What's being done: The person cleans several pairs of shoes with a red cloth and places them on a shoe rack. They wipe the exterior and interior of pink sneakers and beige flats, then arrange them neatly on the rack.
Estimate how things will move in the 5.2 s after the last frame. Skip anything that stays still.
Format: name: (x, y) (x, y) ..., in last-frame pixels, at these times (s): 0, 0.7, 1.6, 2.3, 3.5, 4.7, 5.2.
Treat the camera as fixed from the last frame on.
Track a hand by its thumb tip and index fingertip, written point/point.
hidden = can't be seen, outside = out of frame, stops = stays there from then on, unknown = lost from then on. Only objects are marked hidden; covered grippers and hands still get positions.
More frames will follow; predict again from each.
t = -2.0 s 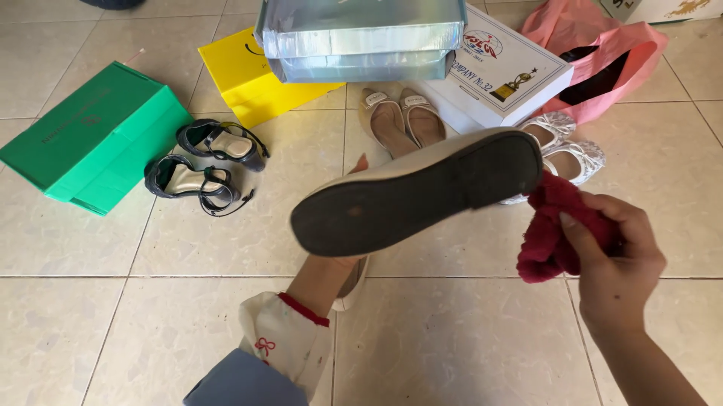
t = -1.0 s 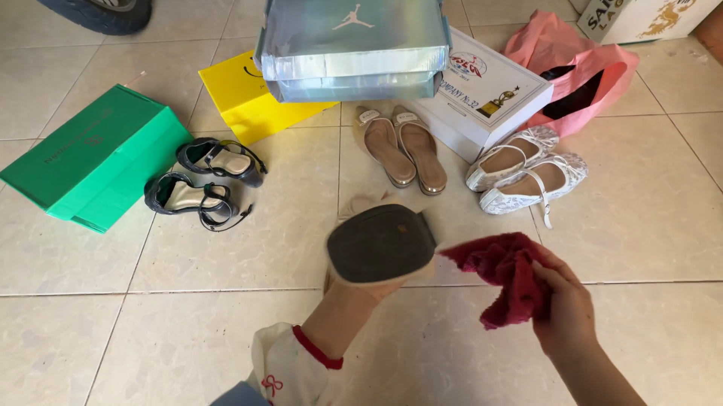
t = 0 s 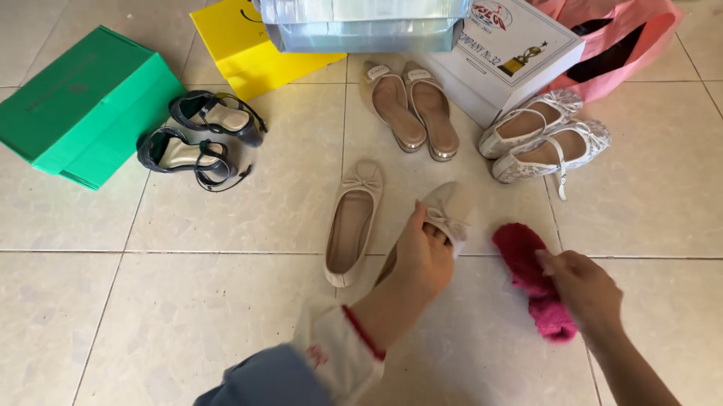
red cloth: (533, 280) (526, 253) (498, 276) (506, 304) (485, 276) (516, 283) (540, 260)
beige ballet flat with bow: (429, 231) (436, 240) (429, 234) (433, 233) (434, 235) (454, 224) (488, 219)
left hand: (415, 205)/(436, 199) (449, 318)/(449, 278) (446, 319)/(447, 285) (443, 321)/(443, 286) (441, 317)/(442, 290) (465, 267)/(460, 258) (453, 312)/(459, 290)
right hand: (547, 257)/(544, 269) (532, 233)/(536, 218) (434, 253)/(428, 248) (487, 270)/(476, 258) (460, 247)/(452, 245) (538, 267)/(536, 248) (511, 234)/(509, 253)

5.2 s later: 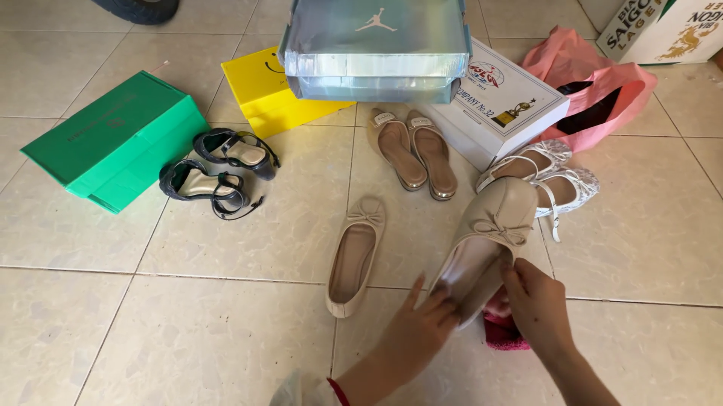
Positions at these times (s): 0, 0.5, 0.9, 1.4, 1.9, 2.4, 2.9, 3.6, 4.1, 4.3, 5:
beige ballet flat with bow: (483, 250) (509, 300) (517, 309) (466, 305) (460, 299) (504, 215) (485, 244) (490, 238) (483, 263) (529, 246) (512, 266)
beige ballet flat with bow: (355, 256) (355, 256) (355, 256) (362, 240) (347, 225) (347, 222) (328, 219) (409, 258) (398, 267) (374, 226) (334, 226)
left hand: (452, 340)/(457, 318) (450, 360)/(446, 343) (443, 334)/(450, 320) (356, 214)/(362, 214) (316, 217)/(338, 207) (309, 194)/(348, 197) (323, 216)/(339, 215) (397, 213)/(402, 226) (398, 211)/(410, 222) (362, 192)/(380, 196) (308, 197)/(333, 190)
right hand: (505, 266)/(504, 284) (487, 320)/(503, 289) (505, 323)/(504, 312) (490, 294)/(496, 312) (475, 278)/(465, 284) (535, 220)/(511, 209) (512, 250)/(503, 236) (535, 211)/(514, 205) (505, 222)/(489, 222) (510, 228)/(499, 238) (546, 240)/(528, 238)

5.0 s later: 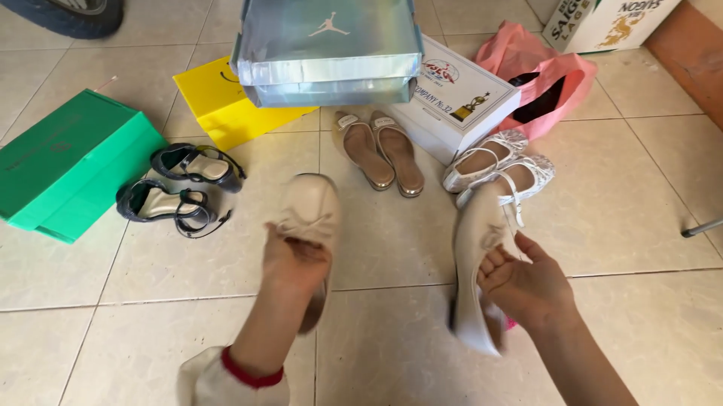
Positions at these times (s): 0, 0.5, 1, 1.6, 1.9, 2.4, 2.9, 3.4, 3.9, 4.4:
beige ballet flat with bow: (483, 265) (412, 278) (403, 274) (396, 273) (397, 278) (396, 279) (382, 264) (379, 255) (383, 245) (384, 256)
beige ballet flat with bow: (305, 242) (326, 259) (328, 260) (313, 274) stops
left hand: (275, 216)/(300, 205) (336, 228)/(343, 230) (351, 237)/(347, 234) (411, 360)/(404, 356) (409, 359)/(404, 351) (412, 358)/(406, 351) (407, 338)/(404, 329) (404, 328)/(400, 312) (406, 315)/(408, 297) (367, 270)/(363, 252)
right hand: (513, 237)/(496, 236) (415, 261)/(402, 253) (407, 314)/(404, 295) (400, 292)/(397, 274) (405, 292)/(401, 281) (403, 299)/(388, 286) (382, 279)/(376, 263) (372, 265)/(370, 254) (371, 265)/(373, 264) (385, 258)/(379, 247)

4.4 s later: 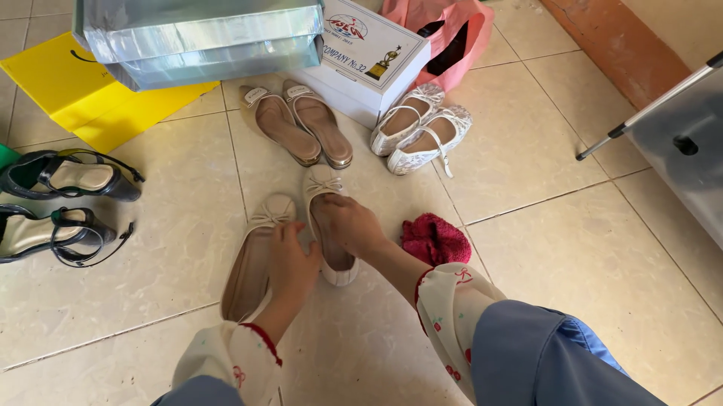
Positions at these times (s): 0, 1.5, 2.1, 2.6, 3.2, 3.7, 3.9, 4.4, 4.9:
beige ballet flat with bow: (330, 223) (341, 236) (340, 233) (345, 230) (339, 228) (346, 210) (364, 185) (462, 94) (539, 99)
beige ballet flat with bow: (255, 259) (255, 266) (256, 268) (266, 259) (270, 254) (288, 230) (292, 209) stops
left hand: (314, 242)/(307, 225) (291, 240)/(261, 194) (289, 250)/(261, 201) (284, 252)/(273, 227) (285, 258)/(282, 249) (307, 231)/(306, 227) (329, 231)/(323, 237) (435, 149)/(433, 142) (558, 139)/(540, 134)
right hand: (331, 226)/(322, 216) (333, 232)/(317, 197) (343, 234)/(329, 197) (351, 229)/(363, 223) (348, 227)/(360, 242) (358, 216)/(367, 232) (377, 208)/(385, 223) (484, 142)/(488, 139) (567, 136)/(568, 138)

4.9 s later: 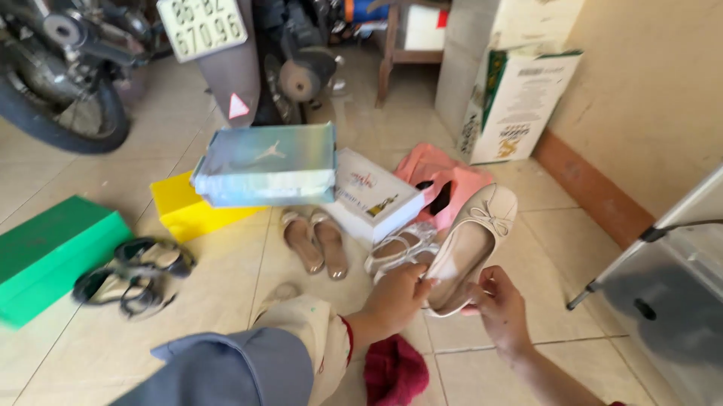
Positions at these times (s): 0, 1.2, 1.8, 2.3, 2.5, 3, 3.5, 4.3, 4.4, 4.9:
beige ballet flat with bow: (469, 250) (446, 366) stops
beige ballet flat with bow: (278, 298) (266, 343) (417, 238) (629, 285) (648, 289) outside outside outside outside outside
left hand: (432, 283)/(427, 278) (237, 355)/(235, 363) (407, 265)/(403, 257) (591, 285)/(584, 280) (614, 280)/(603, 276) (704, 262)/(687, 266) outside outside outside (719, 253)/outside
right hand: (470, 284)/(476, 286) (262, 355)/(269, 352) (450, 270)/(446, 239) (665, 314)/(664, 310) (686, 309)/(675, 319) outside/(721, 312) outside outside outside outside

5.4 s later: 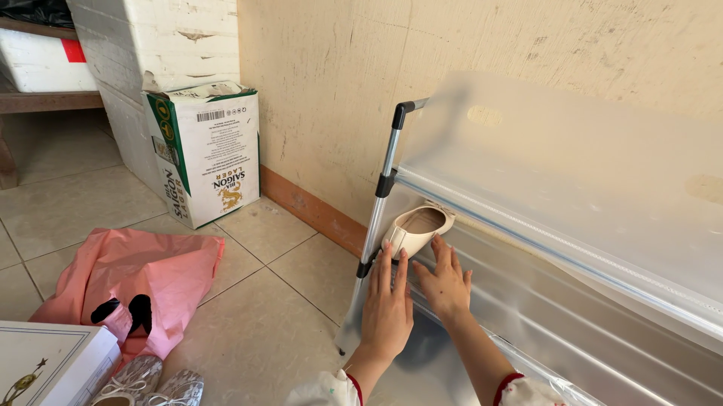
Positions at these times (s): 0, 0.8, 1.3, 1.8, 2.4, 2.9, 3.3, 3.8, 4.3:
beige ballet flat with bow: (417, 229) (441, 229) (450, 232) (434, 270) hidden hidden hidden hidden hidden
left hand: (407, 288)/(402, 250) (411, 281)/(427, 236) (409, 287)/(425, 238) (313, 363)/(347, 319) outside outside outside outside outside
right hand: (415, 265)/(436, 239) (416, 285)/(429, 244) (416, 284)/(428, 244) (315, 362)/(328, 311) outside outside outside outside outside

